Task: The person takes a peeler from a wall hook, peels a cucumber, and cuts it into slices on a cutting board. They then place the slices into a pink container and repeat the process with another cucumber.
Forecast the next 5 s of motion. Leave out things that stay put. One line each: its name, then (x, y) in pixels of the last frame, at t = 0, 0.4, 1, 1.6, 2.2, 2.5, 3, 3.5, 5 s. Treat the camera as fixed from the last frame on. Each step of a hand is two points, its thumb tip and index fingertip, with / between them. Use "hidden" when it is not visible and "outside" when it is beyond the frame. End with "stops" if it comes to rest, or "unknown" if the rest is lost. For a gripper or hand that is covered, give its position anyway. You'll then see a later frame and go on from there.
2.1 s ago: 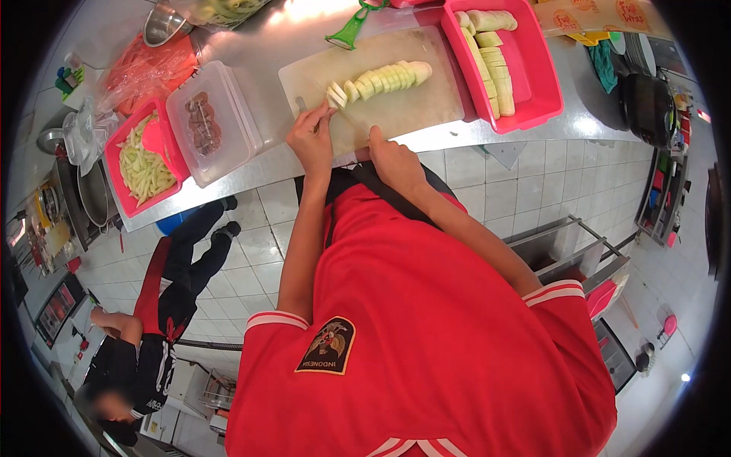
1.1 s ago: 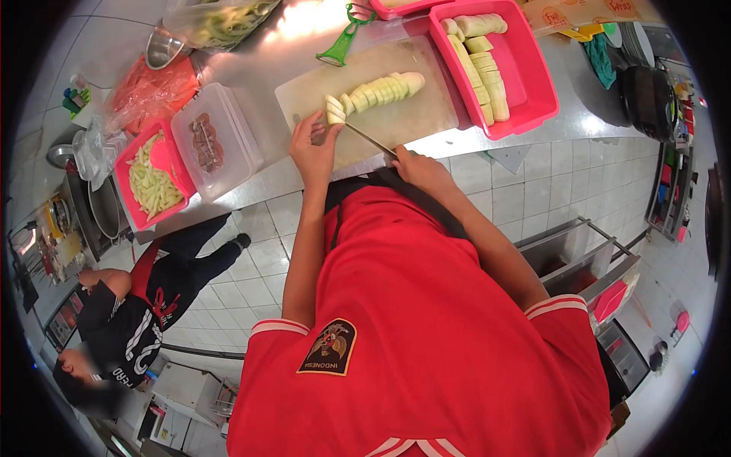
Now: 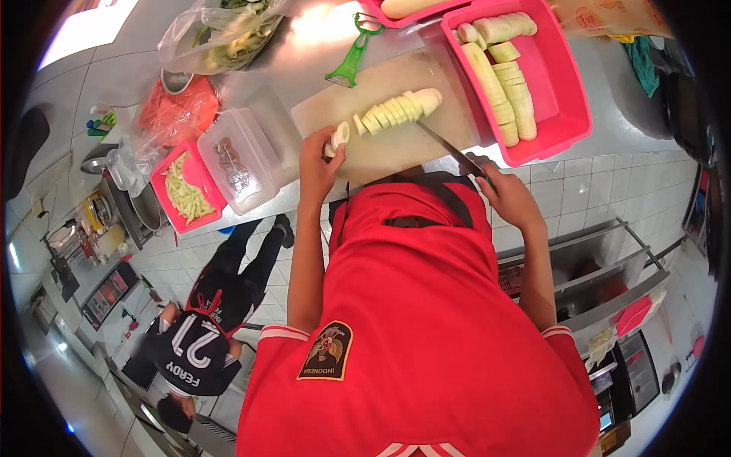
green-handled kitchen knife: (457, 154) (458, 156) (459, 158) (466, 157) (479, 166) (480, 170) (483, 187) (496, 200) (506, 190)
small cucumber end piece: (329, 150) (328, 147) (317, 145) outside hidden hidden hidden hidden hidden
left hand: (342, 146)/(335, 128) (340, 142)/(336, 130) (326, 143)/(321, 127) outside (366, 155)/(343, 109) (369, 146)/(351, 106) (267, 2)/outside outside outside
right hand: (477, 181)/(485, 178) (479, 181)/(485, 179) (480, 183)/(483, 175) (489, 186)/(496, 186) (497, 190)/(505, 196) (497, 197)/(506, 201) (497, 216)/(505, 221) (502, 230)/(506, 239) (514, 216)/(517, 221)

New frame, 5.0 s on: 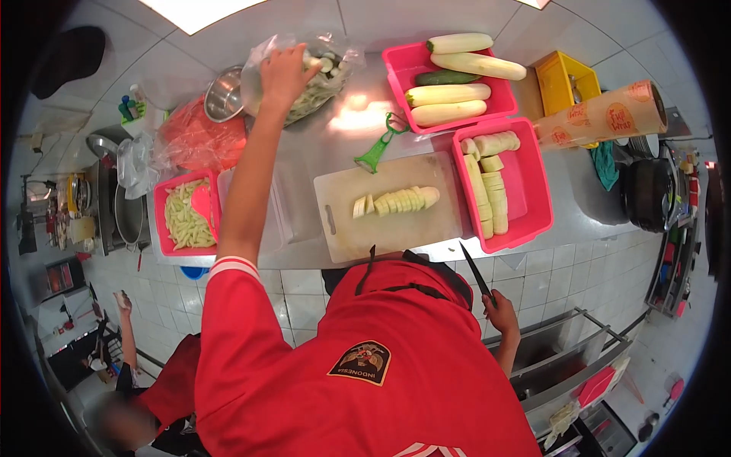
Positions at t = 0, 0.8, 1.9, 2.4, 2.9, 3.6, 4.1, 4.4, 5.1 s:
green-handled kitchen knife: (477, 275) (472, 274) (466, 275) (466, 274) (466, 272) (463, 268) (463, 269) (472, 274) (378, 130)
round cucumber slice: (362, 206) (362, 206) (354, 219) (352, 210) (376, 223) stops
round cucumber slice: (358, 208) (357, 209) (349, 207) (345, 219) (341, 216) (355, 205) (355, 206) (349, 215) (346, 237)
left hand: (319, 65)/(306, 54) (367, 223)/(361, 196) (350, 206)/(349, 202) (354, 220)/(345, 202) (343, 213)/(342, 204) (363, 213)/(355, 195) (357, 215)/(353, 199) (351, 222)/(347, 210) (354, 237)/(344, 227)
right hand: (483, 296)/(485, 302) (478, 296)/(479, 299) (470, 296)/(469, 295) (472, 295)/(471, 293) (472, 295)/(471, 293) (472, 291)/(472, 289) (471, 291)/(472, 292) (476, 299)/(476, 299) (387, 181)/(382, 171)

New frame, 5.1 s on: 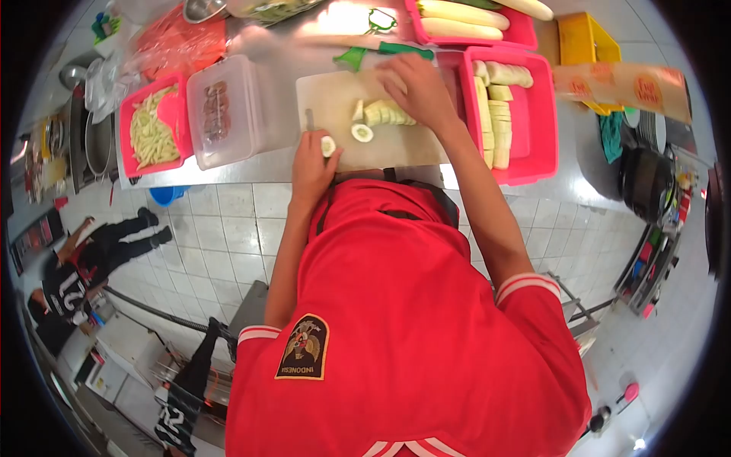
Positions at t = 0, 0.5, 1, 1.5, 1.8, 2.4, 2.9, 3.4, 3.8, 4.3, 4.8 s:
round cucumber slice: (362, 133) (362, 133) (352, 126) (328, 112) (340, 105) (355, 106) (355, 109) (359, 109) (356, 112) hidden hidden
round cucumber slice: (327, 146) (359, 143) (338, 136) (314, 124) (320, 108) (341, 116) (330, 107) (353, 106) (351, 113) hidden hidden
left hand: (336, 147)/(325, 134) (369, 144)/(363, 128) (353, 136)/(346, 125) (329, 116)/(324, 113) (340, 109)/(330, 101) (354, 110)/(347, 108) (337, 114)/(333, 98) (359, 122)/(361, 94) (360, 126)/(360, 98) (368, 130)/(368, 102) (377, 129)/(381, 99)
right hand: (383, 84)/(380, 71) (406, 111)/(407, 102) (436, 139)/(438, 131) (444, 129)/(446, 123) (444, 133)/(446, 125) (439, 135)/(447, 114) (428, 129)/(427, 96) (431, 127)/(425, 97) (425, 128)/(422, 97) (406, 130)/(407, 95) (397, 129)/(402, 98)

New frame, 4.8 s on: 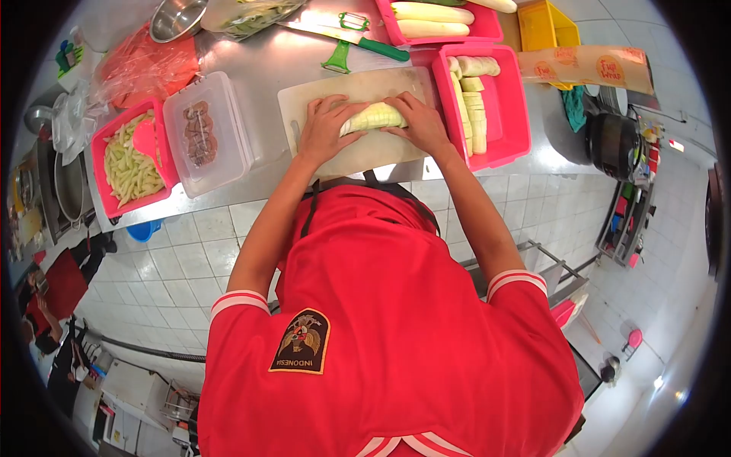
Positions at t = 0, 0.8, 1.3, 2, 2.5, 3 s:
peeled, sliced cucumber: (373, 115) (374, 128) (510, 105) (491, 111) (496, 113) (497, 124)
left hand: (365, 133)/(367, 103) (369, 143)/(373, 113) (502, 110)/(507, 94) (488, 115)/(497, 104) (492, 95)/(493, 89) (486, 97)/(488, 87)
right hand: (383, 130)/(385, 100) (388, 141)/(384, 111) (508, 120)/(514, 110) (480, 131)/(497, 115) (490, 128)/(504, 105) (489, 105)/(492, 84)

